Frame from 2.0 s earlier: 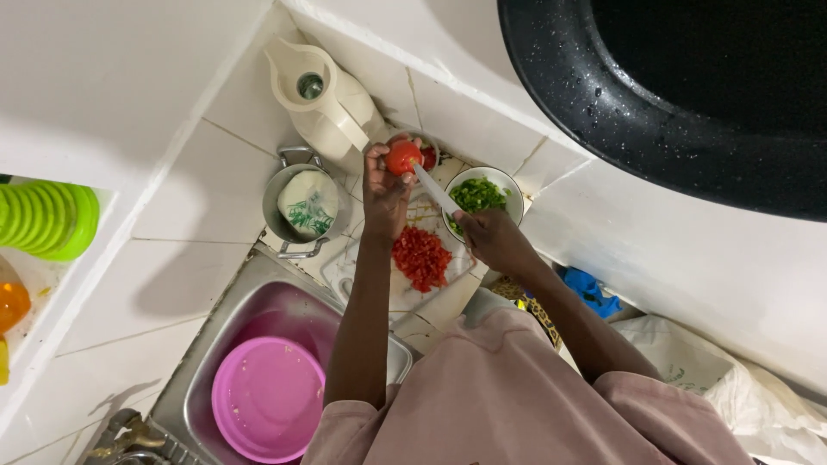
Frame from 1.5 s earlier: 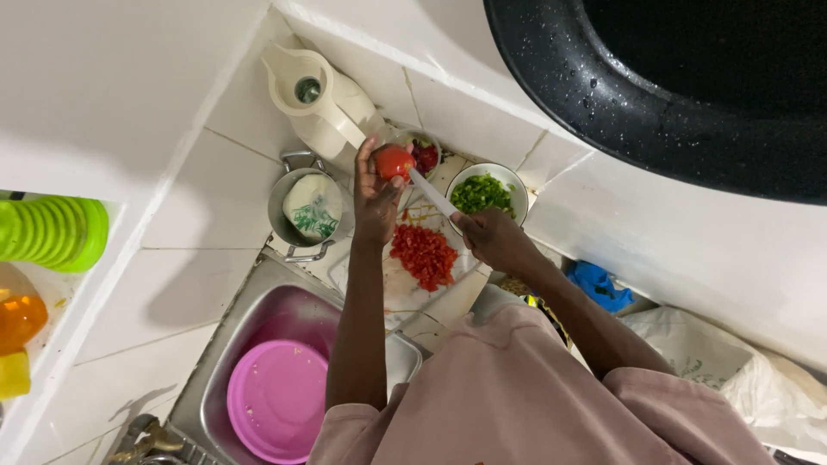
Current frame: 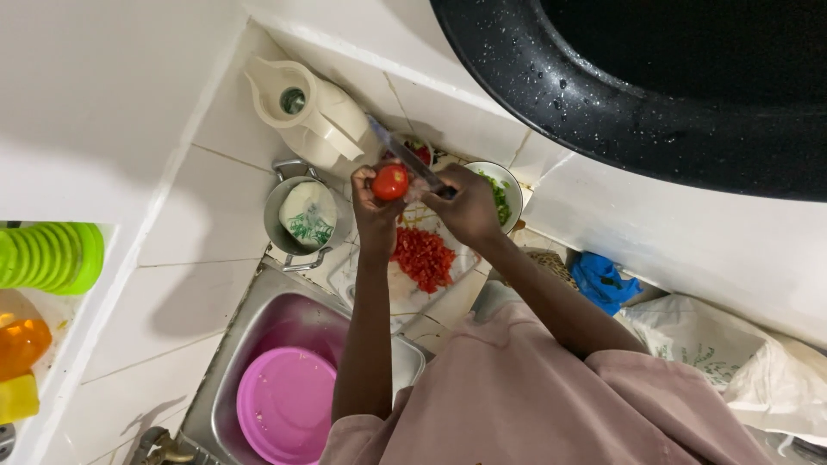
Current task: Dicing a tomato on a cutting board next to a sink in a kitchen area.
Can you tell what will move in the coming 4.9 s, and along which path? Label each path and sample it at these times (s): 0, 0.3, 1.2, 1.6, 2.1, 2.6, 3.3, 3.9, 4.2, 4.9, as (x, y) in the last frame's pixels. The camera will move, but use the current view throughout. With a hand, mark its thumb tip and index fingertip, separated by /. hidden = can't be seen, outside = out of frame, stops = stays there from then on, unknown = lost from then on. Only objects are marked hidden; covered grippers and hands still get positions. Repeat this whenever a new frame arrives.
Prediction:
blue-handled kitchen knife: (415, 163) (389, 166) (408, 144) (428, 274) (404, 304) (388, 285) (414, 305) (433, 320) (452, 315) (468, 304)
red tomato: (390, 182) (390, 197) (363, 257) (375, 276) (379, 282) (381, 282) (380, 280) (360, 271) (352, 276) (352, 276)
red tomato half: hidden hidden hidden hidden hidden hidden (393, 275) (394, 272) (395, 272) (417, 228)
left hand: (416, 191)/(375, 176) (413, 207)/(378, 189) (374, 252)/(354, 261) (379, 273)/(366, 272) (382, 281)/(372, 277) (382, 280)/(374, 277) (383, 279)/(376, 274) (368, 275)/(355, 260) (404, 289)/(388, 263) (409, 232)/(415, 228)
right hand: (420, 188)/(428, 189) (404, 185)/(416, 185) (419, 170)/(426, 148) (443, 299)/(439, 283) (414, 327)/(417, 312) (394, 305)/(413, 306) (424, 330)/(441, 321) (440, 345)/(462, 347) (460, 347)/(474, 348) (472, 338)/(486, 350)

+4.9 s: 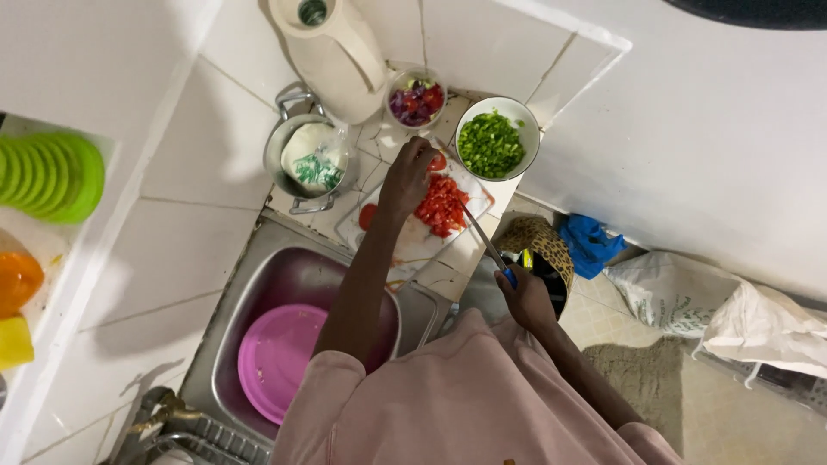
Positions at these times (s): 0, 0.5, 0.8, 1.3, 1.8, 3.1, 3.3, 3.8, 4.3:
blue-handled kitchen knife: (487, 240) (485, 242) (450, 247) (443, 260) (422, 274) (413, 224) (425, 238) (421, 236) (417, 235)
red tomato: (368, 216) (371, 209) (384, 223) (396, 229) (367, 219) (405, 231) stops
left hand: (428, 166)/(437, 158) (379, 204)/(375, 187) (390, 228)/(381, 213) (390, 234)/(401, 224) (373, 221)/(364, 208) (405, 234)/(410, 222) stops
right hand: (494, 272)/(506, 285) (492, 268)/(498, 277) (463, 256)/(463, 264) (455, 256)/(461, 271) (444, 278)/(446, 295) (413, 229)/(427, 246) (425, 237)/(443, 264) (423, 247)/(438, 263) (425, 249)/(441, 263)

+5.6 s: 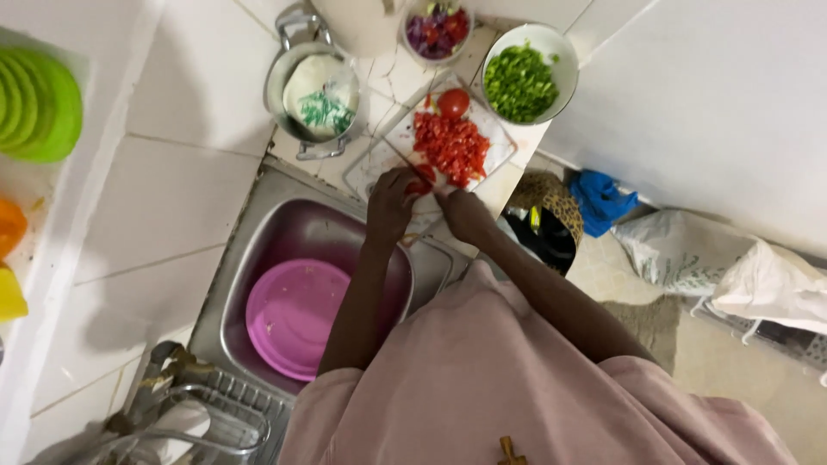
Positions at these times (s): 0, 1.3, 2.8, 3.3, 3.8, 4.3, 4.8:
blue-handled kitchen knife: (424, 178) (436, 201) (428, 197) (438, 210) (421, 192) (440, 213) (436, 209)
right hand: (432, 193)/(447, 211) (447, 210)/(464, 235) (435, 215)/(454, 228) (444, 232)/(466, 242) (429, 211)/(450, 227) (450, 231)/(471, 241) (447, 229)/(470, 239)

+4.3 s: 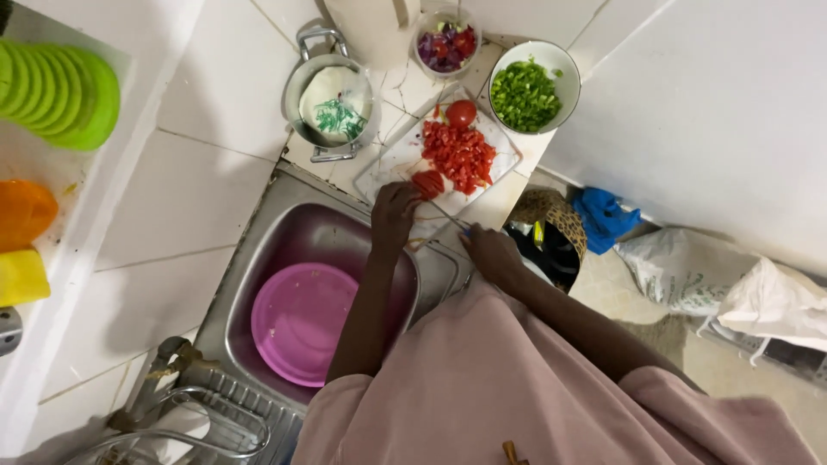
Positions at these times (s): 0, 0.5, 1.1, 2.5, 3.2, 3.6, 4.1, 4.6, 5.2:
blue-handled kitchen knife: (447, 216) (444, 211) (436, 206) (429, 202) (443, 216) (474, 216) (462, 200) (466, 200) (473, 200)
left hand: (421, 199)/(417, 195) (419, 197)/(416, 195) (418, 196)/(419, 193) (416, 198)/(416, 198) (415, 197)/(414, 199) (424, 196)/(438, 176) (422, 201)/(415, 175) (431, 200)/(428, 176) (444, 184)/(440, 180)
right hand: (457, 233)/(477, 243) (455, 230)/(477, 242) (445, 225)/(468, 240) (438, 219)/(460, 237) (452, 232)/(476, 249) (481, 242)/(498, 265) (466, 220)/(482, 237) (476, 220)/(489, 242) (477, 220)/(492, 238)

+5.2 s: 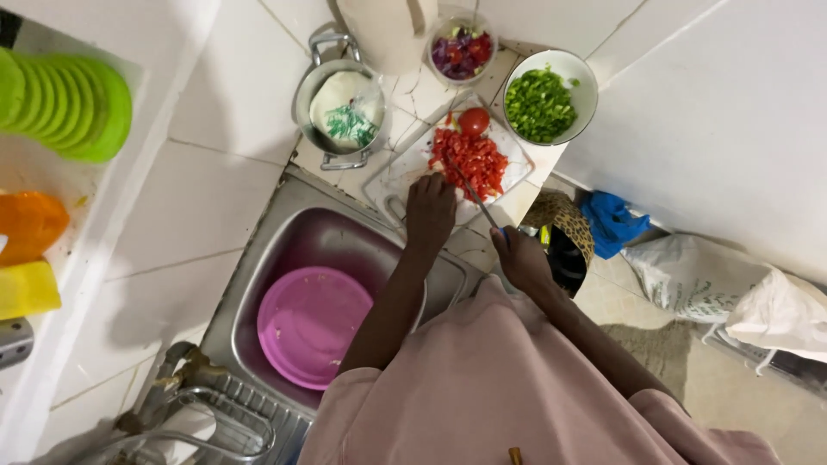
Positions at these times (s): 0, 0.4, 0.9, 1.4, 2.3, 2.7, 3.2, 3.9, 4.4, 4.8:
blue-handled kitchen knife: (485, 211) (481, 215) (463, 210) (472, 212) (458, 210) (460, 213) (474, 216) (452, 213) (476, 218) (457, 219)
left hand: (455, 193)/(451, 189) (441, 210)/(438, 209) (446, 203)/(446, 192) (445, 198)/(441, 193) (440, 199)/(435, 198) (439, 197)/(434, 197) (438, 201)/(432, 201) (437, 198)/(433, 198) (437, 201)/(431, 198) (432, 204)/(427, 198)
right hand: (489, 231)/(503, 249) (492, 235)/(501, 255) (469, 225)/(481, 239) (478, 229)/(492, 243) (464, 230)/(481, 248) (469, 234)/(485, 249) (475, 233)/(495, 247) (456, 230)/(475, 250) (481, 236)/(504, 251) (463, 238)/(484, 253)

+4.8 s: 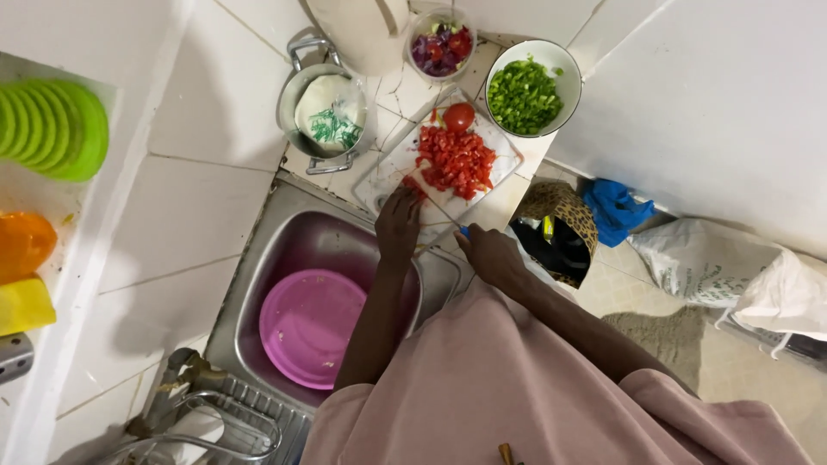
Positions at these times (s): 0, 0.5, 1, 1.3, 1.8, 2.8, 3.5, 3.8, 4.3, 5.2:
blue-handled kitchen knife: (446, 214) (425, 195) (434, 207) (427, 201) (435, 212) (428, 208) (427, 208) (431, 216) (454, 221) (431, 205)
right hand: (452, 233)/(475, 247) (431, 211)/(453, 231) (439, 225)/(460, 245) (431, 219)/(450, 237) (440, 230)/(459, 245) (434, 222)/(457, 240) (430, 223)/(454, 241) (433, 228)/(457, 241) (461, 231)/(486, 244) (432, 217)/(456, 230)

